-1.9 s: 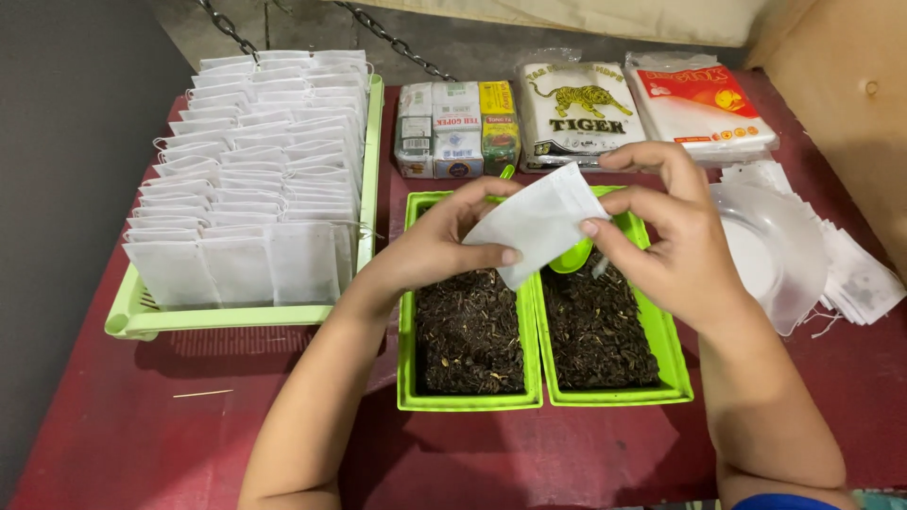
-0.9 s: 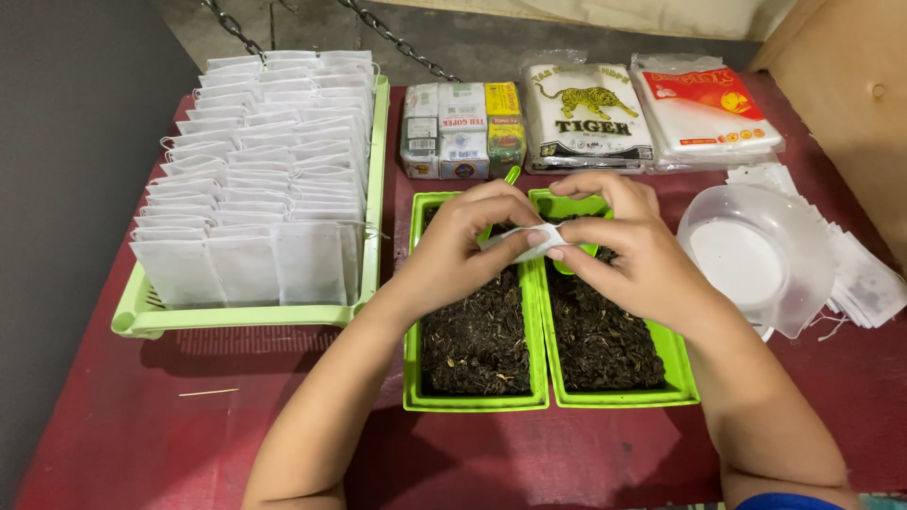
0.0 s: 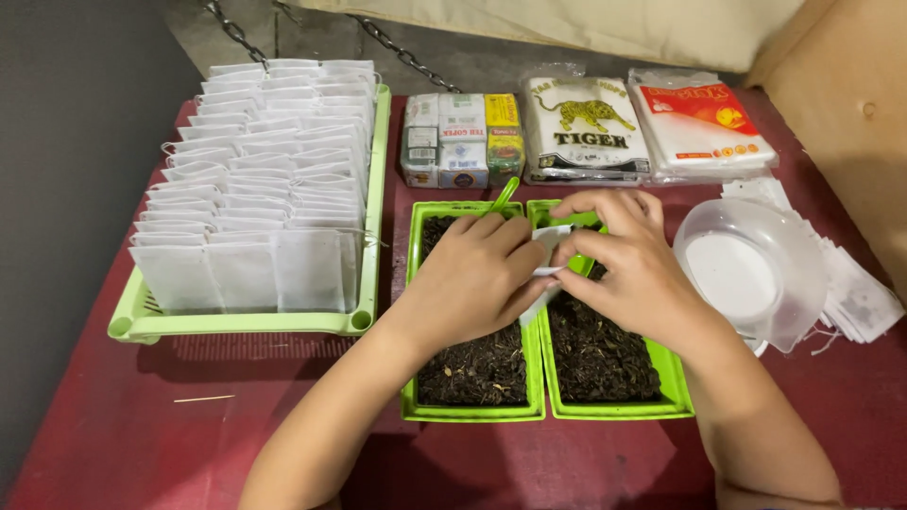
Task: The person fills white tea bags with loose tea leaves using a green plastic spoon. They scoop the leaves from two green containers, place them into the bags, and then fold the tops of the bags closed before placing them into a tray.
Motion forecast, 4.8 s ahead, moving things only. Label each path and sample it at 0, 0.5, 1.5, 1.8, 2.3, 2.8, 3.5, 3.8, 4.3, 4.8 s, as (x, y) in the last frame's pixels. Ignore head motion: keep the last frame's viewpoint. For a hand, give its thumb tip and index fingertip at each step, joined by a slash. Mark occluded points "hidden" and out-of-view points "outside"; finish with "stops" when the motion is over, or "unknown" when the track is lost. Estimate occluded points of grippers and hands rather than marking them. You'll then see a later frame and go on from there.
white drawstring tea bag: (546, 266) (539, 267) (542, 250) (548, 235) (482, 237) (446, 262) (441, 264) (445, 266) (448, 267) (454, 265)
green plastic spoon: (502, 200) (502, 200) (502, 200) (502, 200) (502, 200) (502, 200) (491, 245) (492, 266) (498, 276) (505, 284)
left hand: (549, 277)/(537, 258) (521, 279)/(523, 267) (559, 290)/(550, 173) (550, 272)/(538, 173) (500, 250)/(496, 191) (484, 269)/(460, 217) (472, 265)/(456, 221) (477, 270)/(463, 225) (480, 270)/(467, 229) (482, 272)/(470, 232)
right hand: (555, 272)/(565, 266) (544, 290)/(552, 272) (552, 263)/(559, 253) (545, 267)/(561, 262) (578, 240)/(553, 218) (525, 215)/(523, 186) (518, 232)/(507, 213) (531, 257)/(509, 243) (541, 248)/(518, 248) (541, 252)/(517, 252)

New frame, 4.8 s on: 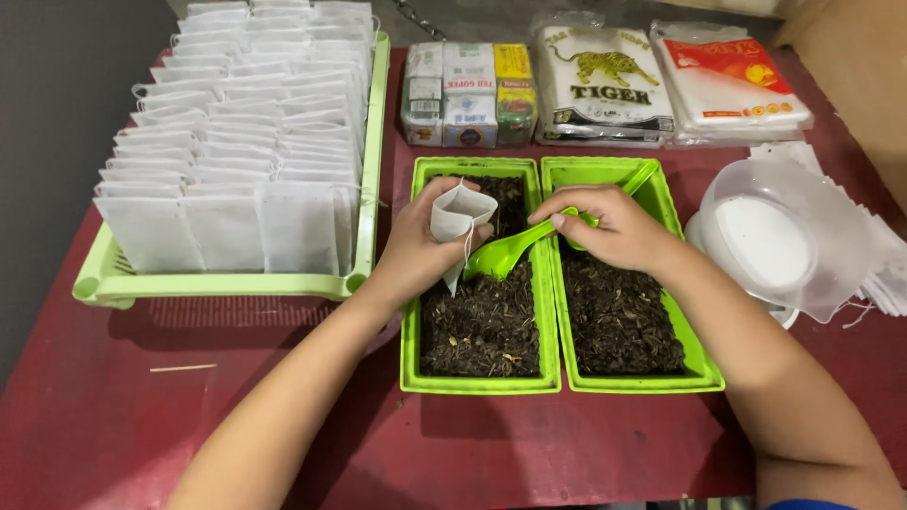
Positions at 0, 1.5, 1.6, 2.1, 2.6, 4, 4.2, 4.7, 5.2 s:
white drawstring tea bag: (461, 227) (453, 216) (454, 217) (459, 192) (498, 217) (485, 213) (472, 207) (463, 200) (464, 200)
green plastic spoon: (522, 241) (529, 210) (529, 209) (556, 172) (598, 144) (584, 149) (599, 163) (545, 171) (538, 209)
left hand: (492, 235)/(478, 190) (485, 225)/(451, 161) (488, 227)/(454, 163) (487, 209)/(456, 145) (524, 233)/(506, 164) (519, 221)/(501, 163) (503, 212)/(487, 170) (490, 203)/(475, 162) (492, 205)/(476, 163)
right hand: (556, 213)/(529, 214) (577, 174)/(560, 174) (587, 165)/(566, 165) (634, 89)/(610, 103) (678, 88)/(651, 94) (634, 157)/(623, 150) (625, 135)/(615, 137) (567, 180)/(552, 171) (573, 194)/(550, 183)

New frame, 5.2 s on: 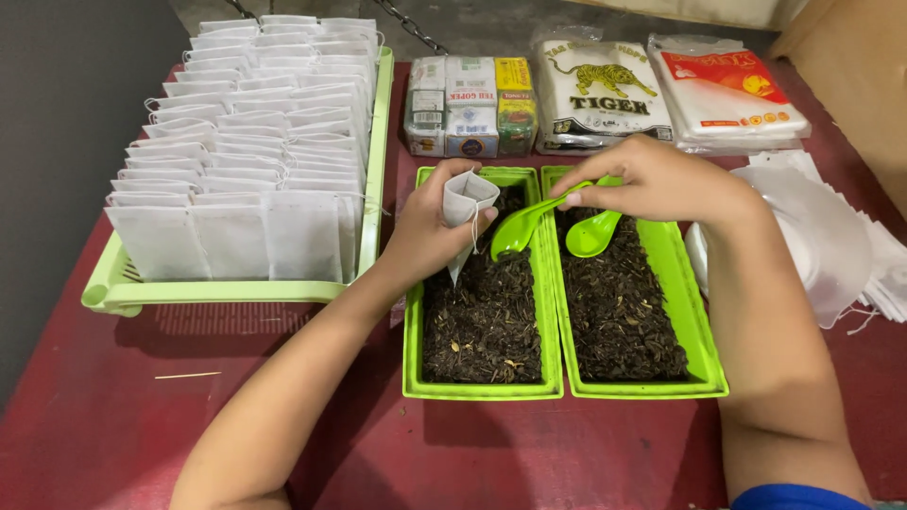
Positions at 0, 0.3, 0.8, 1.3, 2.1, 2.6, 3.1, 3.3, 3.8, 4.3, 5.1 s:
green plastic spoon: (536, 214) (543, 217) (586, 173) (545, 149) (561, 134) (521, 193) (532, 209) (527, 208) (552, 192) (570, 142) (538, 170)
right hand: (573, 204)/(550, 193) (572, 186)/(554, 189) (627, 115)/(608, 129) (593, 147)/(585, 122) (600, 115)/(591, 101) (537, 192)/(527, 185) (561, 184)/(547, 182) (557, 192)/(542, 184) (587, 161)/(573, 156) (621, 110)/(606, 102) (576, 164)/(562, 147)

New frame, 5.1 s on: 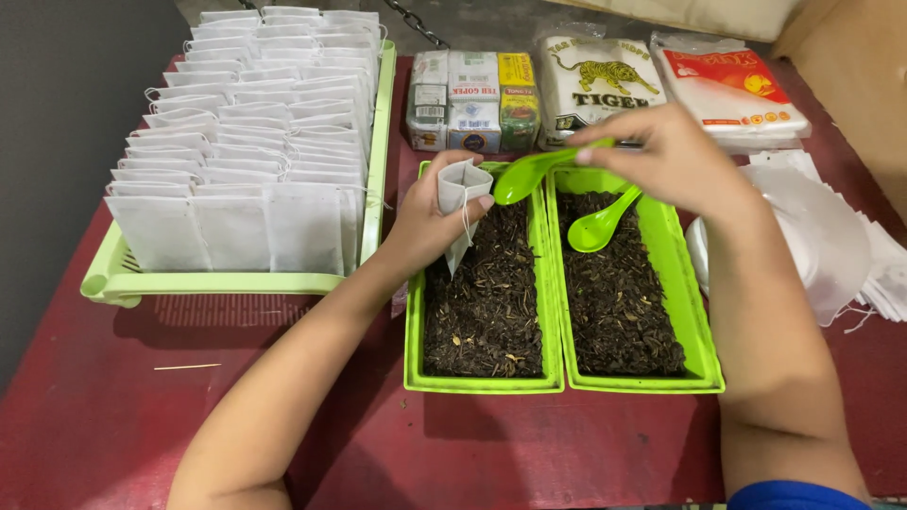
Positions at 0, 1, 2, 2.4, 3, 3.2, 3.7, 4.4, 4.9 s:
white drawstring tea bag: (462, 201) (462, 202) (465, 205) (464, 203) (467, 203) (466, 200) (519, 274) (533, 235) (523, 249)
green plastic spoon: (543, 164) (568, 153) (533, 171) (534, 179) (523, 175) (519, 176) (502, 208) stops
left hand: (489, 202)/(480, 166) (485, 207)/(477, 166) (494, 218)/(483, 168) (492, 218)/(485, 167) (495, 215)/(485, 165) (493, 207)/(481, 161) (538, 253)/(572, 226) (525, 289)/(521, 239) (527, 301)/(528, 255)
right hand: (580, 159)/(566, 142) (617, 123)/(605, 116) (573, 149)/(567, 145) (569, 155)/(563, 154) (558, 154)/(561, 155) (552, 150)/(551, 155) (550, 293)/(526, 274) (548, 280)/(526, 257) (540, 280)/(535, 276)

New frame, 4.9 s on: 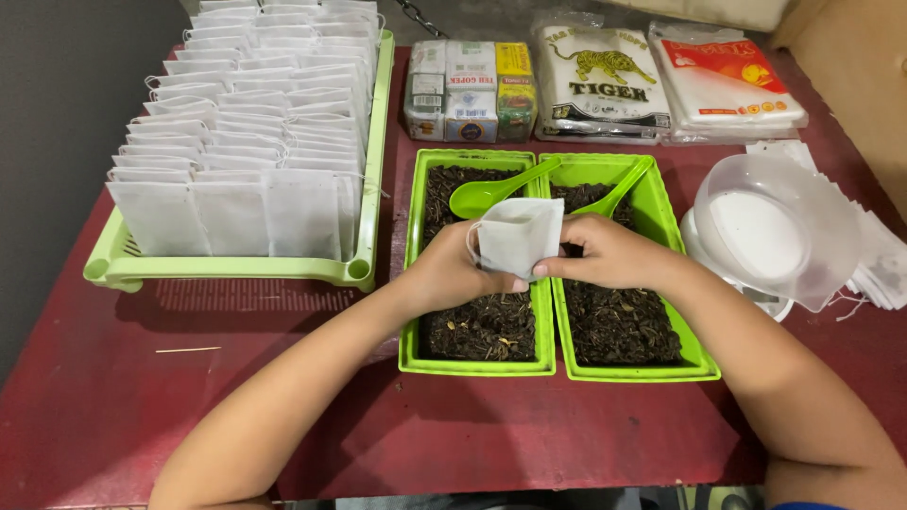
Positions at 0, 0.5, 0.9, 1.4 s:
left hand: (522, 289)/(524, 244) (519, 283)/(521, 232) (522, 275)/(521, 225) (526, 273)/(525, 225)

